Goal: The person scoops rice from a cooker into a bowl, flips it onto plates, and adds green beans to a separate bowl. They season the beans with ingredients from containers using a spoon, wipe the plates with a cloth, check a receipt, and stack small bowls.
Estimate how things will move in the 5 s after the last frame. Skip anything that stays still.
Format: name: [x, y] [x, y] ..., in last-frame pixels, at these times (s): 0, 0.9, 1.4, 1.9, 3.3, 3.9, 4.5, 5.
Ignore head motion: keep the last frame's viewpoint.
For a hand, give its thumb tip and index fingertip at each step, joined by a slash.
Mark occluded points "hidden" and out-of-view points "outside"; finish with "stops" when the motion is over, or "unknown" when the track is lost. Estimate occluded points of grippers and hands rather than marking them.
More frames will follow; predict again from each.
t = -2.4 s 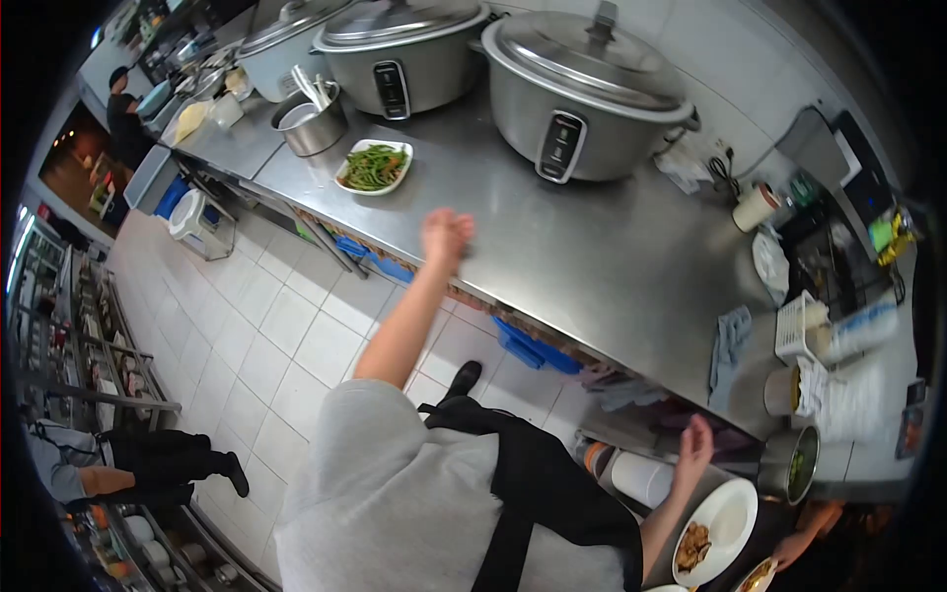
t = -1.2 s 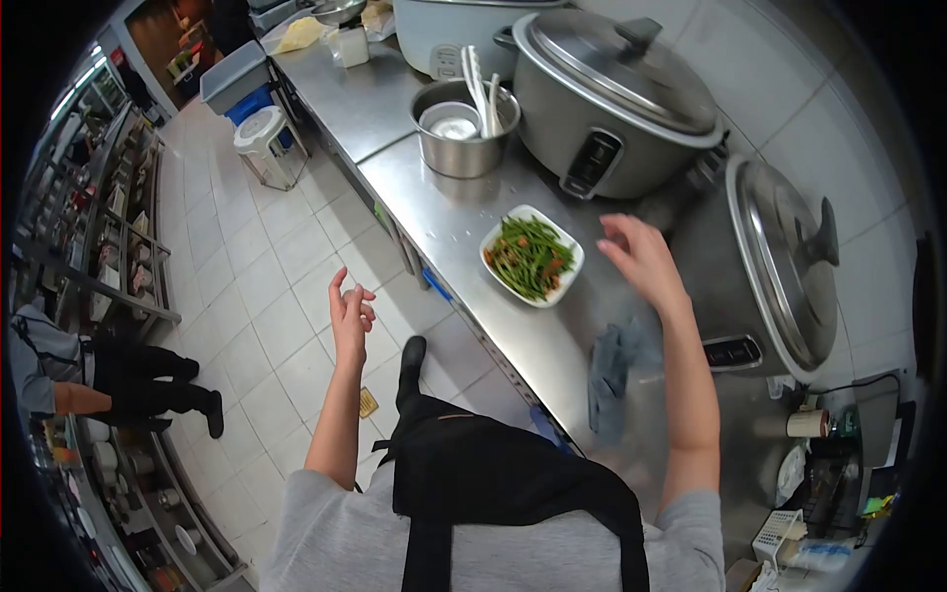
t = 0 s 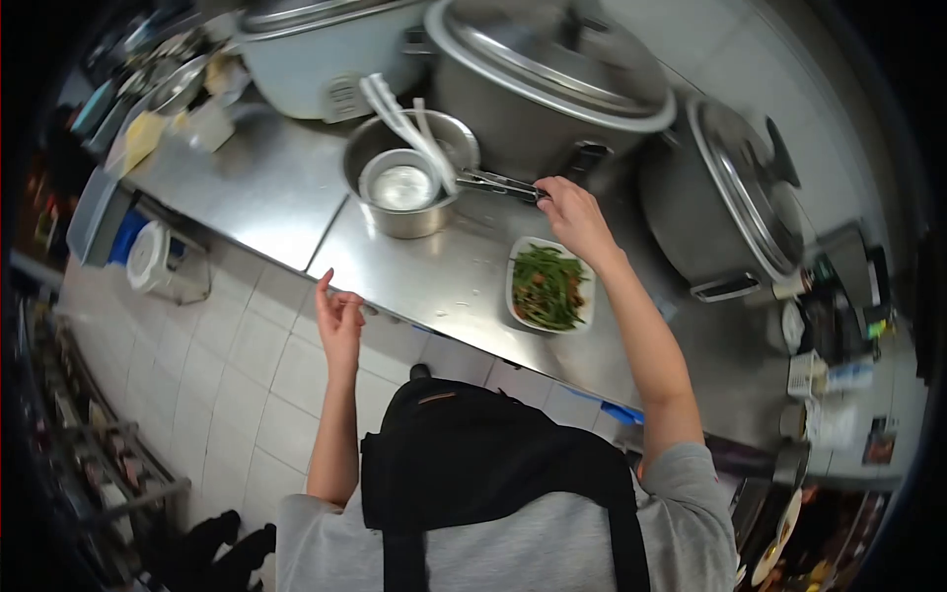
metal tongs: [500, 185] [594, 288] [621, 274] [600, 286] [625, 272] [576, 290] [578, 310] [603, 273]
left hand: [355, 291]/[334, 266] [435, 268]/[419, 242] stops
right hand: [544, 201]/[543, 188] [606, 302]/[612, 303] [639, 291]/[648, 292] [622, 300]/[625, 302] [648, 278]/[653, 275] [610, 288]/[616, 276] [604, 320]/[611, 314] [628, 286]/[631, 284]

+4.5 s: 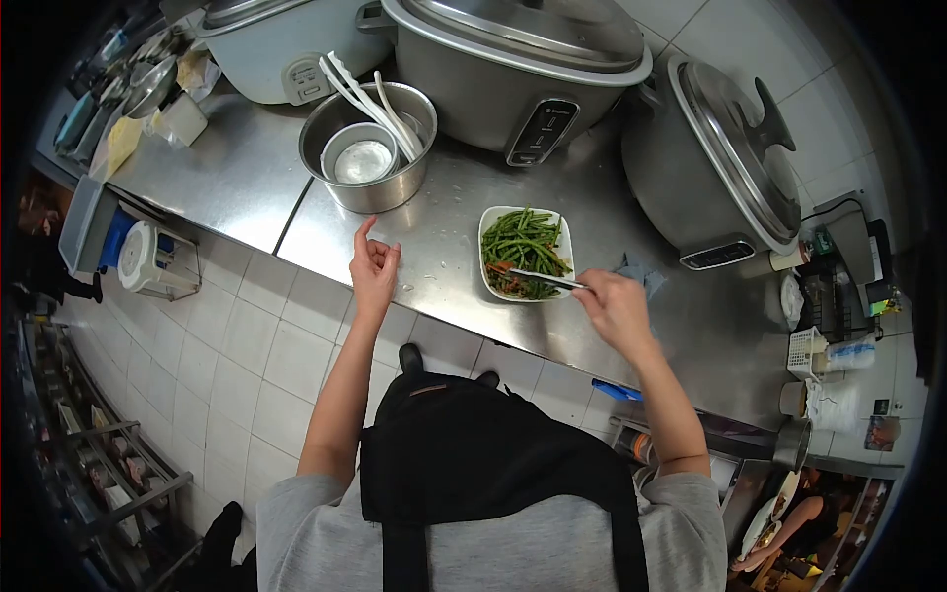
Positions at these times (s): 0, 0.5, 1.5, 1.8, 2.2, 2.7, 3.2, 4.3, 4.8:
metal tongs: [547, 278] [575, 238] [534, 284] [582, 272] [588, 258] [576, 223] [599, 228] [588, 276] [595, 272]
right hand: [576, 289]/[584, 282] [602, 251]/[607, 248] [556, 288]/[562, 283] [610, 277]/[618, 274] [613, 270]/[622, 263] [601, 232]/[612, 230] [621, 238]/[628, 237] [616, 276]/[627, 274] [628, 275]/[634, 274]

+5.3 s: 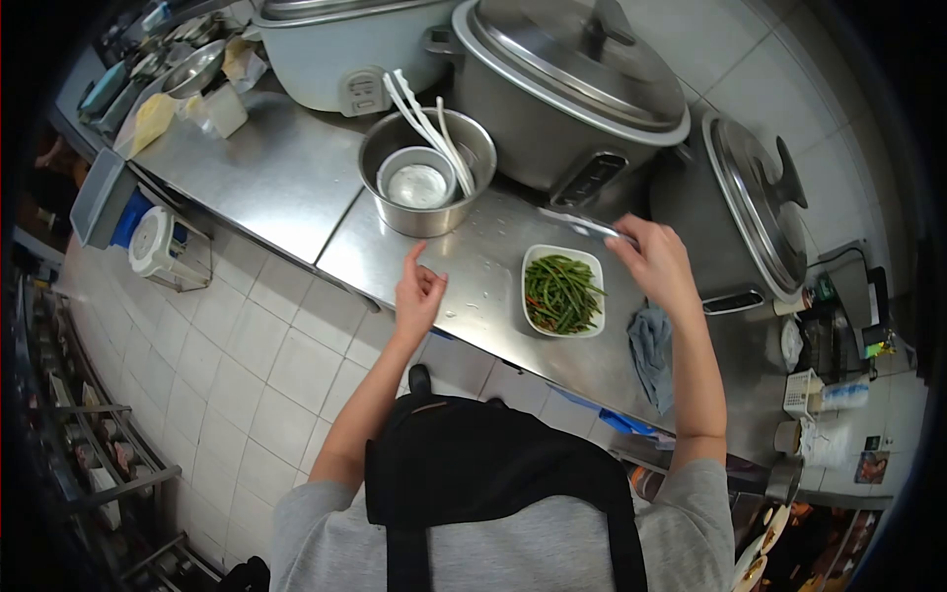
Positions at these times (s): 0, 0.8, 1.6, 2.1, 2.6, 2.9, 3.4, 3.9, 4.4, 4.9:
white square bowl of green beans: [562, 292] [562, 292] [670, 363] [731, 381] [750, 383] stops
blue-grey cloth: [651, 352] [651, 352] [701, 447] [662, 487] [695, 551] [752, 479] [770, 422] [766, 414] stops
metal tongs: [586, 225] [439, 179] hidden hidden hidden hidden hidden hidden hidden hidden
white paper receipt: hidden hidden hidden hidden hidden hidden hidden hidden [759, 503] [777, 480]
left hand: [440, 271]/[420, 239] [485, 268]/[490, 255] [649, 349]/[654, 339] [722, 386]/[720, 374] [741, 433]/[740, 431] [764, 477]/[766, 472] [785, 439]/[802, 416] [777, 465]/[788, 448] [754, 496]/[764, 479] [769, 475]/[773, 467]
right hand: [611, 237]/[618, 233] [653, 250]/[656, 251] [696, 406]/[708, 396] [688, 485]/[687, 482] [721, 562]/[718, 560] [779, 494]/[777, 484] [861, 524]/[863, 524] unknown

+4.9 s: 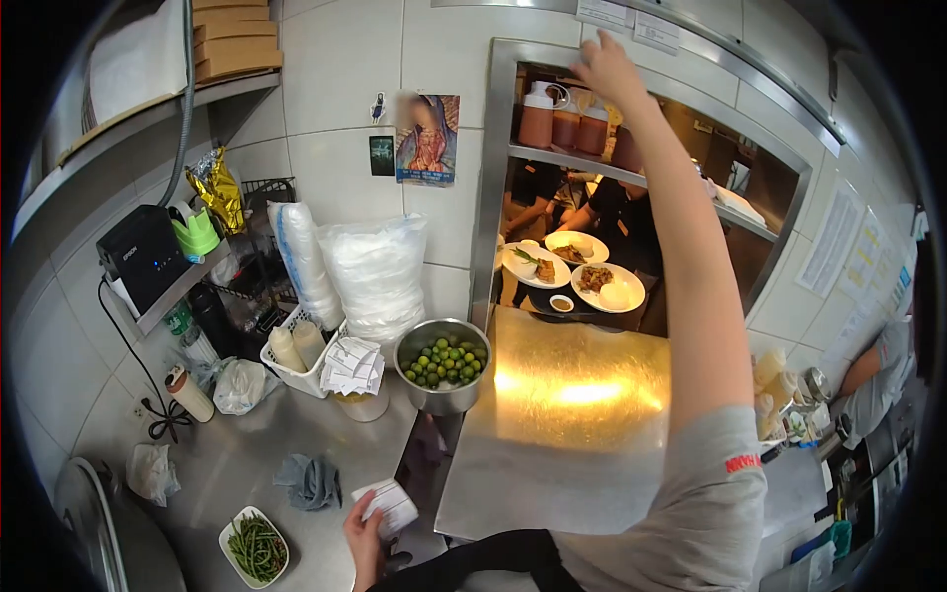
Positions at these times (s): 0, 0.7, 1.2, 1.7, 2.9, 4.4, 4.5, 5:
white paper receipt: [386, 506] [350, 505] [367, 502] [463, 480] [460, 481] [462, 481] [461, 474] [428, 103]
white paper receipt: [605, 13] [330, 320] [344, 365] [355, 363] stops
left hand: [384, 507]/[376, 488] [323, 507]/[336, 490] [334, 498]/[358, 484] [461, 495]/[455, 464] [469, 508]/[448, 465] [469, 507]/[449, 464] [459, 499]/[452, 461] [368, 493]/[345, 455]
right hand: [585, 53]/[587, 32] [340, 306]/[329, 303] [357, 383]/[343, 368] [484, 508]/[474, 497] [483, 498]/[470, 488] [497, 494]/[495, 470] [478, 482]/[484, 450] [459, 104]/[432, 89]

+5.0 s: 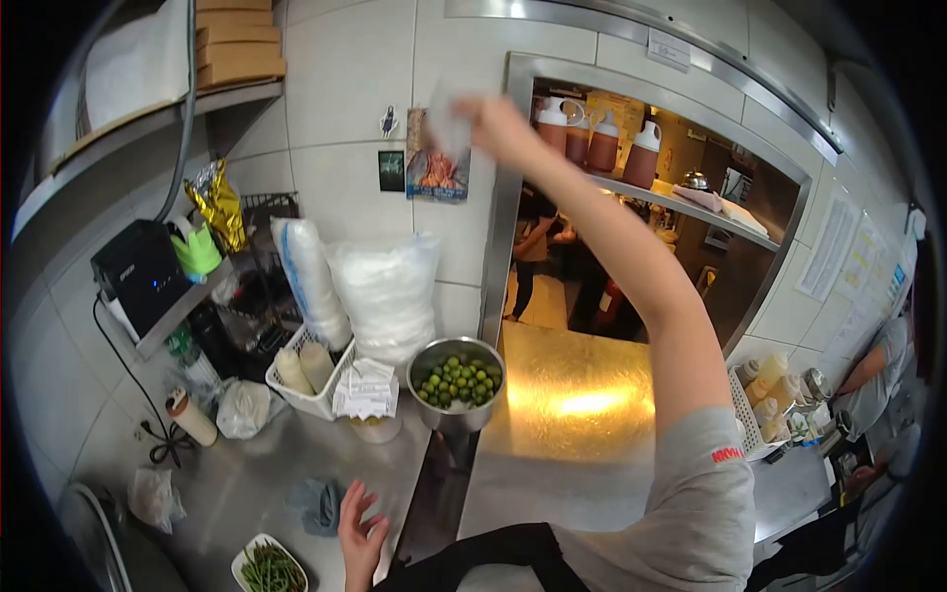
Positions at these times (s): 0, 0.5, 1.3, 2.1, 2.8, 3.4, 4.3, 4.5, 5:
white square bowl of green beans: [269, 568] [269, 568] [269, 568] [269, 568] [276, 566] [294, 590] [297, 591] stops
blue-grey cloth: [317, 505] [317, 505] [317, 505] [317, 505] [323, 514] [331, 542] [318, 548] [317, 549] [314, 530]
white paper receipt: [448, 118] [473, 19] [468, 15] hidden hidden hidden hidden hidden hidden
left hand: [392, 519]/[367, 482] [369, 511]/[345, 483] [373, 513]/[351, 488] outside outside outside/[237, 581] [241, 584]/[240, 576] stops
right hand: [481, 121]/[452, 104] [485, 20]/[491, 11] [487, 22]/[494, 5] [333, 483]/[321, 479] [268, 455]/[276, 462] [268, 554]/[258, 567] [266, 562]/[263, 574] [264, 565]/[262, 576] [313, 575]/[298, 576]

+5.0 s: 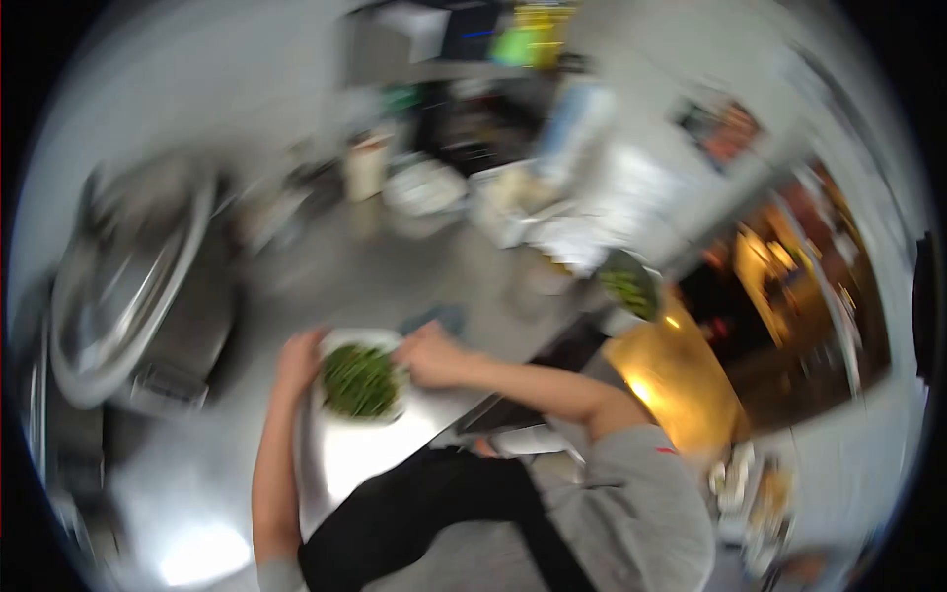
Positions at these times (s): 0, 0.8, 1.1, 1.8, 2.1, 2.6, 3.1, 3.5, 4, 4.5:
white square bowl of green beans: [361, 377] [366, 366] [376, 365] stops
blue-grey cloth: [435, 324] [440, 335] [436, 343] [436, 338] [432, 342] stops
left hand: [314, 344]/[325, 323] [313, 369]/[312, 356] [345, 313]/[349, 303] [352, 316]/[355, 311] [350, 317]/[354, 312] [339, 318]/[347, 317] [321, 337]/[323, 331] [316, 350]/[317, 352] [313, 380]/[320, 377] [334, 402]/[332, 384]
right hand: [417, 364]/[399, 357] [427, 346]/[405, 330] [416, 334]/[393, 328] [411, 338]/[390, 341] [424, 342]/[404, 339] [428, 371]/[409, 362] [423, 368]/[404, 358] [427, 357]/[407, 354] [422, 357]/[402, 351] [420, 363]/[404, 352]

